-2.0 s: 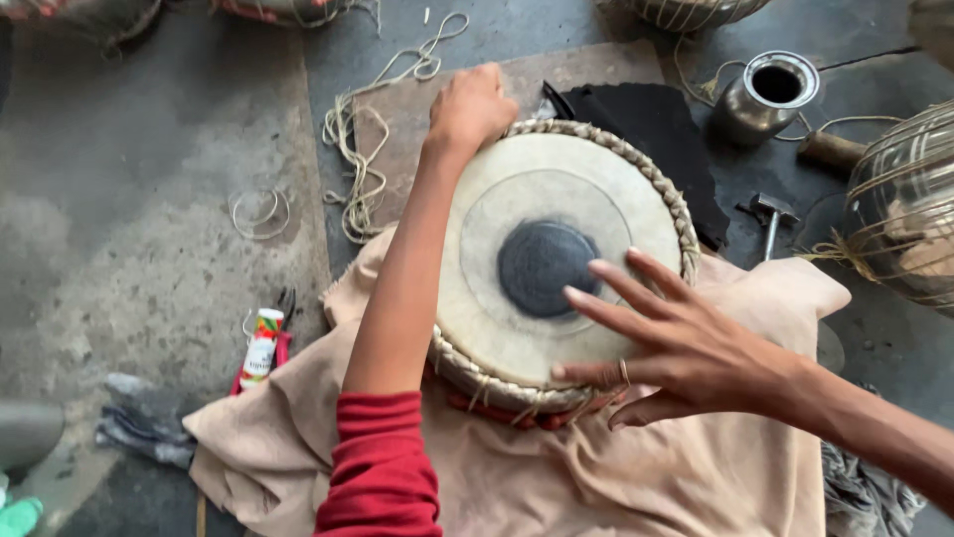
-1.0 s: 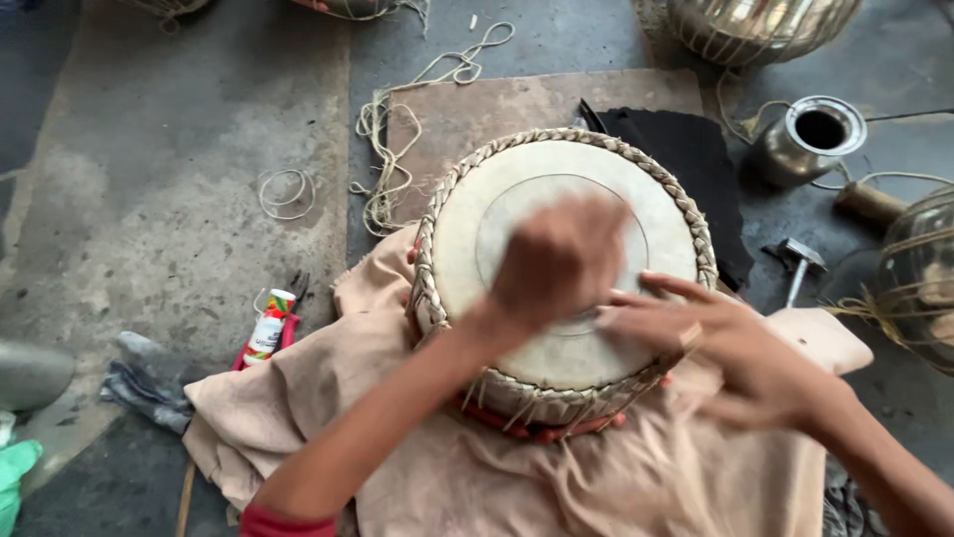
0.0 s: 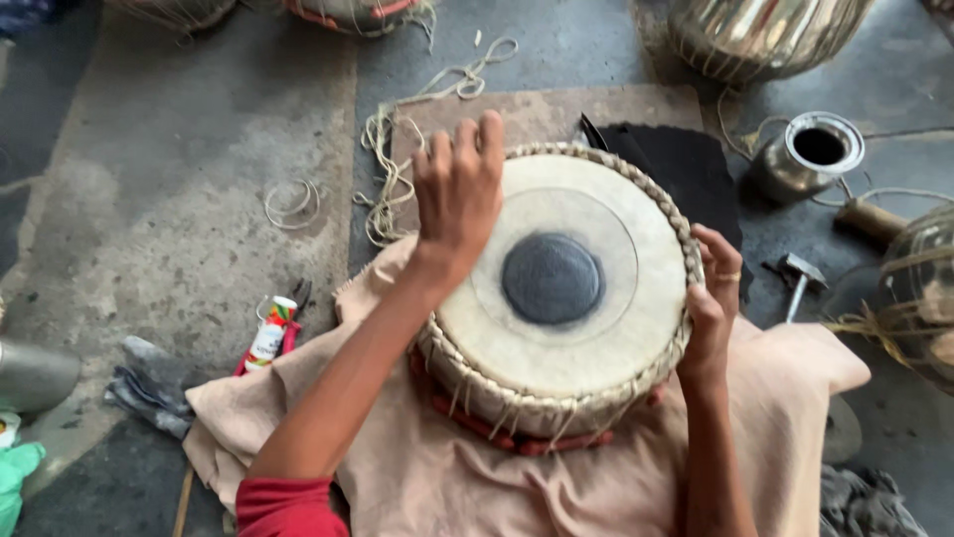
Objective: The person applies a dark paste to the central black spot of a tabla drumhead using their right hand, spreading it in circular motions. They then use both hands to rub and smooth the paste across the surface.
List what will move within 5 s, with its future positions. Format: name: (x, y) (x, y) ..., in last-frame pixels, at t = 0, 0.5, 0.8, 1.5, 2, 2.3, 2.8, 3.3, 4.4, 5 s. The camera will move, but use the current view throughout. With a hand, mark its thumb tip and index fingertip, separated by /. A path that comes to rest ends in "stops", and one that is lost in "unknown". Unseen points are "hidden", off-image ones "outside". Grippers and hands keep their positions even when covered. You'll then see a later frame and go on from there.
left hand: (484, 155)/(490, 126) (504, 170)/(522, 141) (607, 261)/(583, 278) (501, 151)/(504, 147) (584, 171)/(590, 174) (652, 237)/(633, 246) (576, 257)/(569, 260) (557, 287)/(575, 277) (602, 260)/(602, 266) (577, 132)/(579, 133)
right hand: (698, 291)/(701, 232) (702, 317)/(716, 263) (706, 323)/(717, 268) (702, 330)/(716, 271) (696, 326)/(710, 269) (699, 327)/(712, 271) (692, 324)/(703, 269) stops

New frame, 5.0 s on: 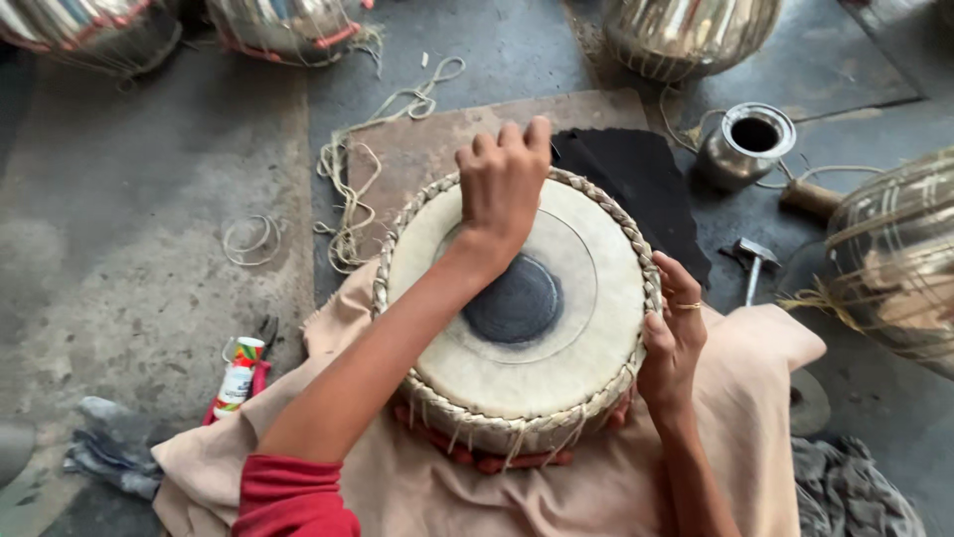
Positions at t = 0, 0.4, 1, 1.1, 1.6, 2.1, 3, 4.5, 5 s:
left hand: (522, 145)/(524, 145) (594, 179)/(573, 184) (516, 156)/(521, 144) (546, 231)/(562, 204) (514, 154)/(523, 148) (446, 185)/(443, 145) (517, 273)/(524, 274) (480, 184)/(488, 175) (515, 265)/(521, 271)

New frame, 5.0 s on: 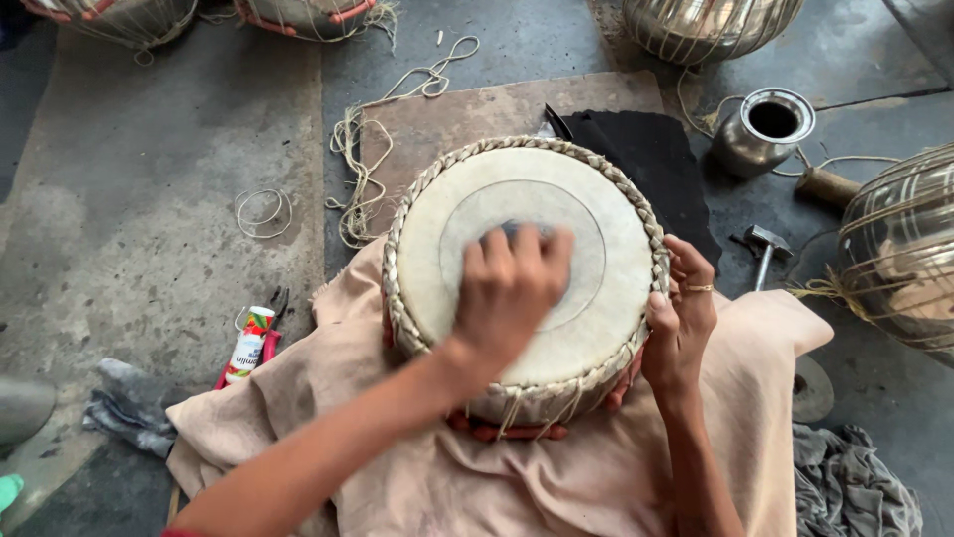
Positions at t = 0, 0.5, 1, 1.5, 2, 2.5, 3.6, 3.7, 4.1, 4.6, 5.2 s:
left hand: (525, 243)/(531, 249) (525, 287)/(538, 262) (481, 203)/(489, 183) (506, 208)/(513, 202) (557, 290)/(560, 292) (507, 256)/(523, 220) (507, 186)/(519, 141) (532, 243)/(542, 224) (532, 141)/(540, 132) (560, 193)/(566, 182) (526, 160)/(527, 143)

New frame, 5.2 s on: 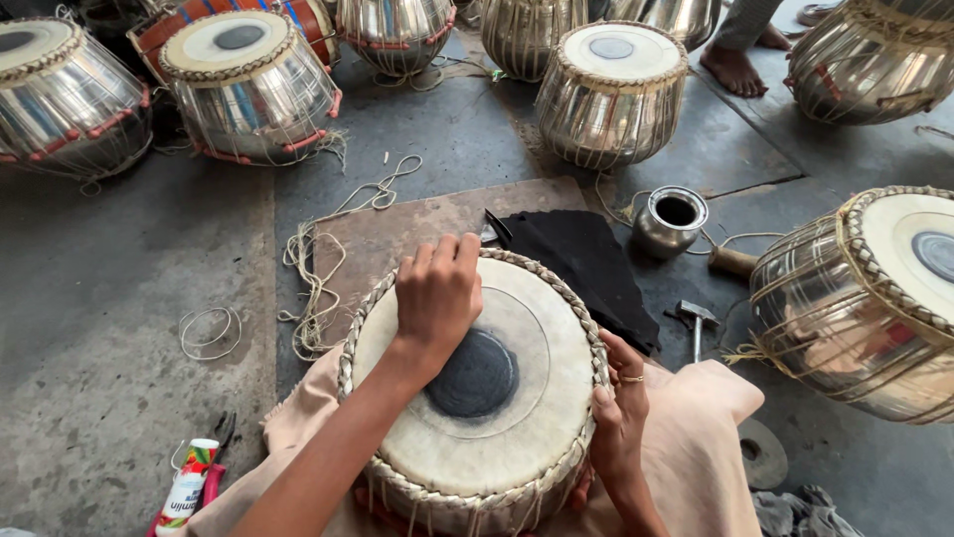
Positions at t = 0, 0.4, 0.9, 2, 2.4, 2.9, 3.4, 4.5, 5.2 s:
left hand: (468, 266)/(467, 253) (470, 266)/(467, 253) (473, 267)/(474, 249) (521, 322)/(526, 316) (508, 315)/(512, 315) (479, 339)/(492, 319) (409, 278)/(413, 260) (399, 286)/(394, 268) (406, 285)/(399, 281)
right hand: (601, 387)/(605, 335) (601, 385)/(604, 335) (601, 383)/(603, 333) (604, 384)/(608, 334) (602, 381)/(608, 333) (596, 384)/(604, 336) (595, 382)/(603, 333) (623, 323)/(613, 303) (585, 295)/(579, 279)

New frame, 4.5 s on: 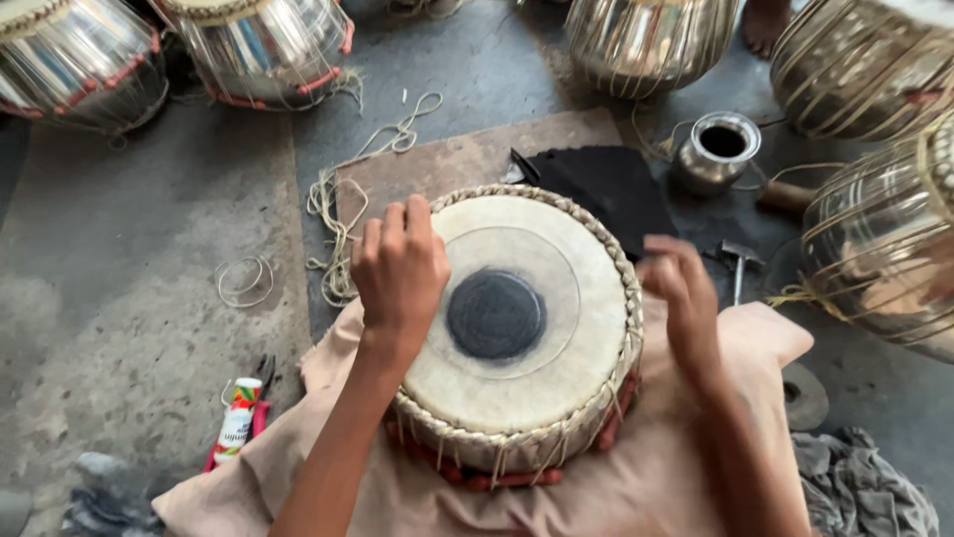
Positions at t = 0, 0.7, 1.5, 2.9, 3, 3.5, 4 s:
left hand: (421, 230)/(415, 211) (428, 228)/(420, 224) (420, 236)/(412, 241) (408, 242)/(400, 257) (407, 244)/(399, 258) (399, 251)/(395, 260) (405, 251)/(400, 260)
right hand: (659, 265)/(648, 244) (616, 237)/(610, 220) (612, 221)/(614, 213) (617, 209)/(619, 208) (626, 202)/(631, 202) (618, 225)/(607, 204) (562, 237)/(571, 210)

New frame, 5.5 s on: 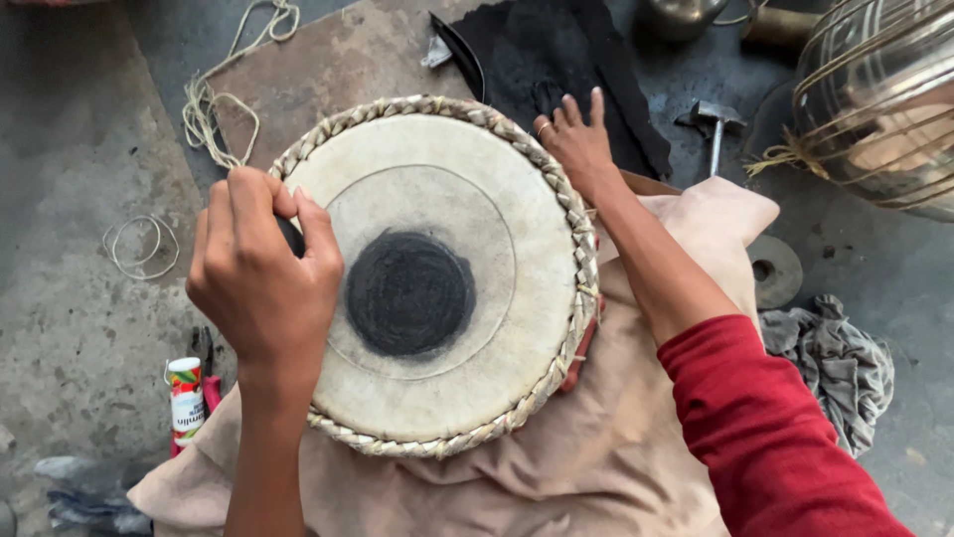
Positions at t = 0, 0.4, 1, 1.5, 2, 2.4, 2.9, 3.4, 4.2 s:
tabla drum with cream head and black spot: (420, 279) (420, 279) (420, 279) (420, 279) (420, 279) (420, 279) (420, 279) (461, 274) (486, 264)
smooth black polishing stone: (289, 236) (290, 239) (283, 253) (277, 242) (281, 305) (385, 393) (518, 504) stops
small lump of black paste: hidden (545, 96) (551, 94) (573, 76) (610, 47) (591, 55) (420, 310) (410, 306) (410, 306)
left hand: (292, 202)/(280, 219) (294, 201)/(278, 220) (294, 215)/(278, 234) (291, 208)/(276, 227) (297, 269)/(270, 282) (291, 292)/(276, 297) (292, 375)/(271, 362) (300, 234)/(265, 195) (326, 221)/(312, 194)
right hand: (546, 139)/(542, 115) (594, 97)/(581, 58) (546, 129)/(533, 108) (623, 63)/(630, 38) (620, 73)/(636, 30) (610, 83)/(637, 25) (504, 314)/(469, 295) (525, 362)/(480, 330) (523, 351)/(496, 267)

